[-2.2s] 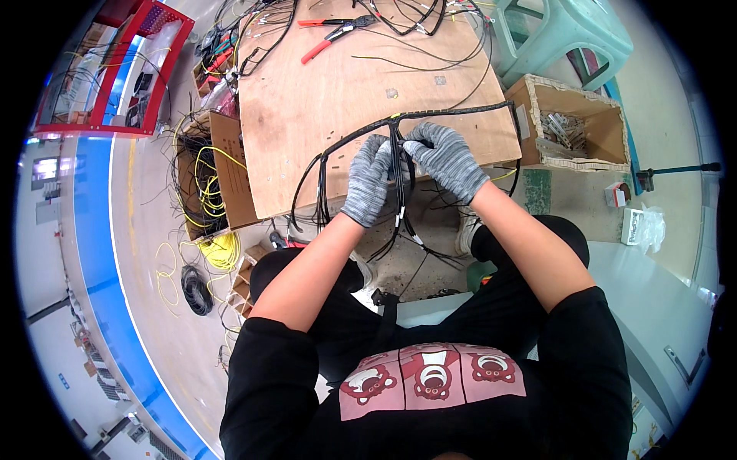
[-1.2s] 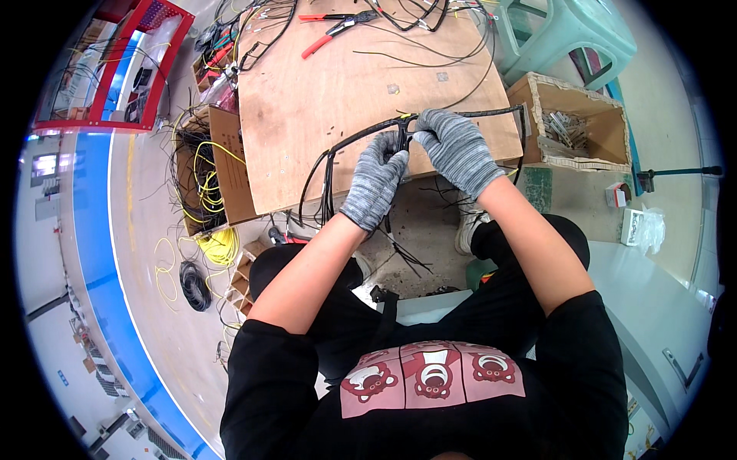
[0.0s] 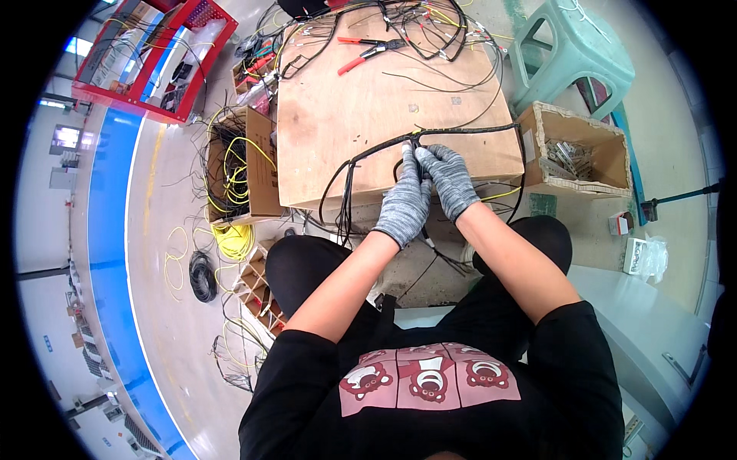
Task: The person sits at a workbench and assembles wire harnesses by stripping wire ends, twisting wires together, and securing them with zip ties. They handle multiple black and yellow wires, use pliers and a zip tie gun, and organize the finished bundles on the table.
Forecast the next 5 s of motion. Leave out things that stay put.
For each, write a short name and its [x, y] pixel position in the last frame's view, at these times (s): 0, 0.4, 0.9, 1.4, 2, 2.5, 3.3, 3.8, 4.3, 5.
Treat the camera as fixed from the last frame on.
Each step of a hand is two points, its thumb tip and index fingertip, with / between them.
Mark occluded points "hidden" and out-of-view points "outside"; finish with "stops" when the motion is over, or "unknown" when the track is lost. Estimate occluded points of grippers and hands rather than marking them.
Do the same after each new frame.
black wire harness with white labels: [415, 139] [415, 142] [414, 149] [413, 151] [415, 154] [416, 153] [413, 159] stops
left hand: [424, 183]/[403, 151] [414, 165]/[411, 149] [395, 151]/[391, 156] [403, 171]/[414, 177] [400, 170]/[400, 160] [409, 172]/[403, 161] [411, 165]/[410, 162] [410, 167]/[409, 164] [400, 158]/[407, 169] [425, 187]/[434, 204]
right hand: [418, 153]/[415, 156] [419, 155]/[416, 153] [419, 161]/[418, 157] [418, 161]/[414, 161] [417, 162]/[417, 163] [418, 162]/[419, 166] [416, 170]/[418, 169] [418, 169]/[420, 173] [422, 173]/[422, 180] [420, 170]/[421, 169]

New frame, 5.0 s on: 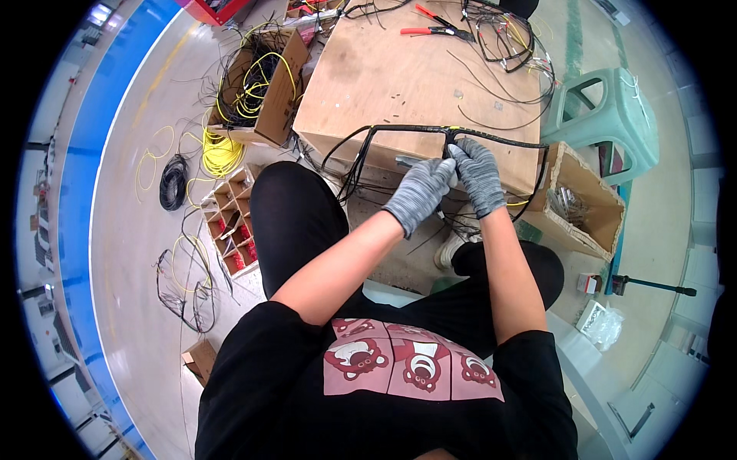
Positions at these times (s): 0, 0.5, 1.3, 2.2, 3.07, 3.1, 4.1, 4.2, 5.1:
black wire harness with white labels: [449, 137] [449, 126] [454, 92] [465, 79] [456, 89] [457, 90] [458, 93] stops
left hand: [452, 162]/[452, 182] [433, 145]/[435, 136] [445, 108]/[443, 90] [462, 85]/[469, 84] [451, 104]/[450, 92] [452, 104]/[450, 92] [455, 108]/[460, 101] [452, 110]/[456, 103] [447, 112]/[448, 102]
right hand: [450, 147]/[449, 147] [449, 141]/[444, 140] [456, 105]/[450, 104] [467, 96]/[464, 98] [461, 98]/[457, 97] [461, 98]/[458, 98] [465, 104]/[457, 109] [465, 105]/[457, 109] [454, 108]/[452, 107]

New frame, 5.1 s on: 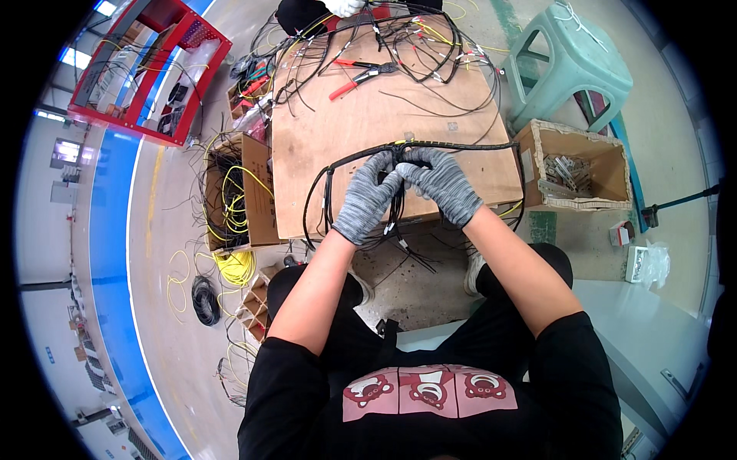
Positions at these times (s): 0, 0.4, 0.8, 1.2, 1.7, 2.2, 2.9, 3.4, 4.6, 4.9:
left hand: [398, 173]/[397, 160] [395, 176]/[391, 157] [391, 178]/[387, 171] [397, 187]/[397, 167] [394, 169]/[388, 169] [386, 172]/[379, 162] [386, 174]/[384, 163] [389, 165]/[383, 159] [389, 172]/[383, 171] [380, 164]/[378, 167]
right hand: [401, 169]/[401, 166] [401, 171]/[398, 160] [404, 166]/[398, 165] [405, 165]/[399, 156] [399, 176]/[393, 165] [398, 165]/[391, 164] [398, 163]/[389, 160] [393, 173]/[384, 165] [397, 172]/[390, 166] [396, 174]/[388, 172]

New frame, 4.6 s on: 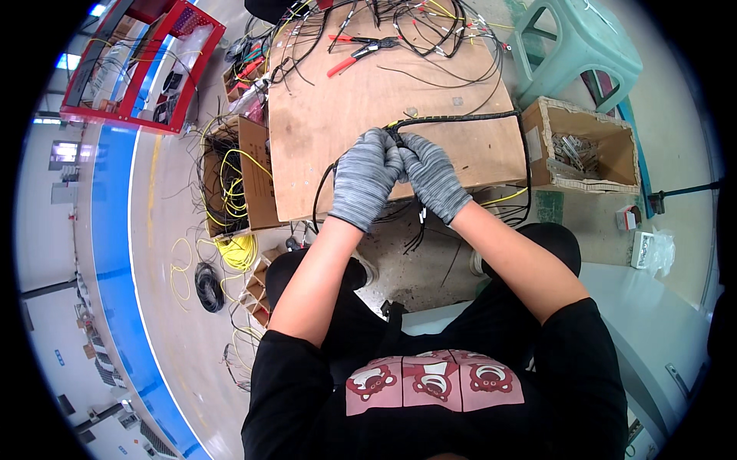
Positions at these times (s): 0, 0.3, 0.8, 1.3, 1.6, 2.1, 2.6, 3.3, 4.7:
black wire harness with white labels: [395, 133] [392, 135] [394, 133] [398, 138] [403, 131] [402, 127] [397, 130] [388, 137] [391, 112]
left hand: [392, 149]/[385, 149] [382, 141]/[380, 144] [391, 149]/[383, 147] [381, 161]/[382, 149] [403, 153]/[399, 151] [388, 148]/[393, 148] [388, 153]/[394, 166] [417, 171]/[402, 166] [388, 135]/[388, 121]
right hand: [400, 149]/[393, 143] [399, 151]/[391, 150] [399, 157]/[392, 147] [397, 151]/[401, 148] [404, 142]/[403, 143] [414, 132]/[406, 141] [408, 132]/[403, 133] [400, 147]/[397, 145] [404, 136]/[400, 134]

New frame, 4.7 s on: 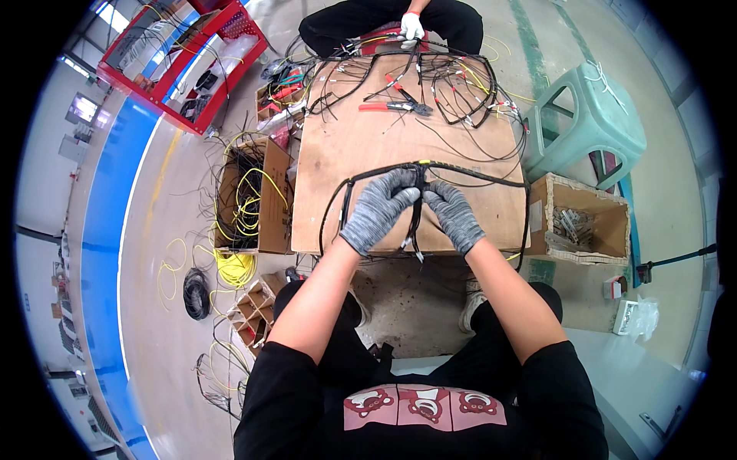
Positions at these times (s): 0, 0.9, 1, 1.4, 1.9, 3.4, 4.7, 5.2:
black wire harness with white labels: [420, 172] [449, 150] [449, 143] [447, 145] [460, 152] [465, 149] [466, 139] [465, 148]
black wire harness with yellow lead: [220, 382] [220, 382] [220, 382] [220, 382] [220, 382] [231, 399] [215, 407] [258, 401]
left hand: [417, 195]/[418, 181] [438, 181]/[436, 179] [442, 176]/[440, 173] [281, 273]/[270, 259] [300, 361]/[307, 364] [378, 397]/[381, 397] [364, 405]/[362, 397] [319, 391]/[322, 399]
right hand: [426, 196]/[422, 193] [463, 167]/[452, 165] [467, 159]/[456, 157] [450, 152]/[443, 152] [465, 160]/[460, 161] [475, 161]/[472, 161] [478, 152]/[481, 159] [472, 158]/[470, 162]

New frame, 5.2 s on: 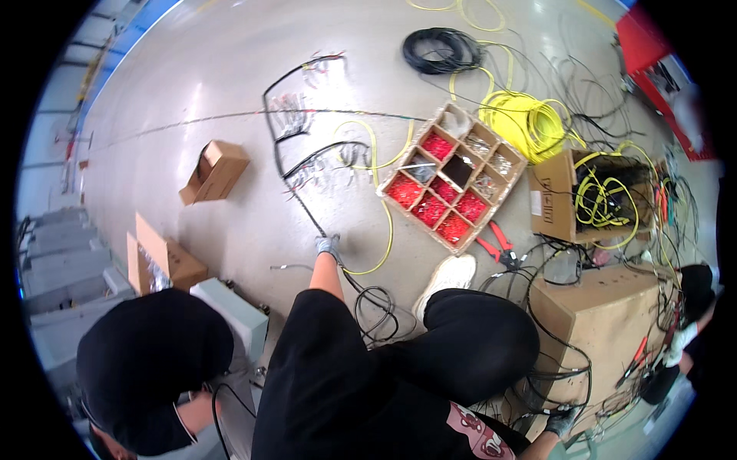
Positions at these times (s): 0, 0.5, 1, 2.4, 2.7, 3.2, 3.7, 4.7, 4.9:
black wire harness with yellow lead: [299, 167] [286, 147] outside [344, 152] [344, 155] [343, 156] [347, 170] stops
left hand: [334, 235]/[323, 237] [276, 165]/[273, 162] unknown

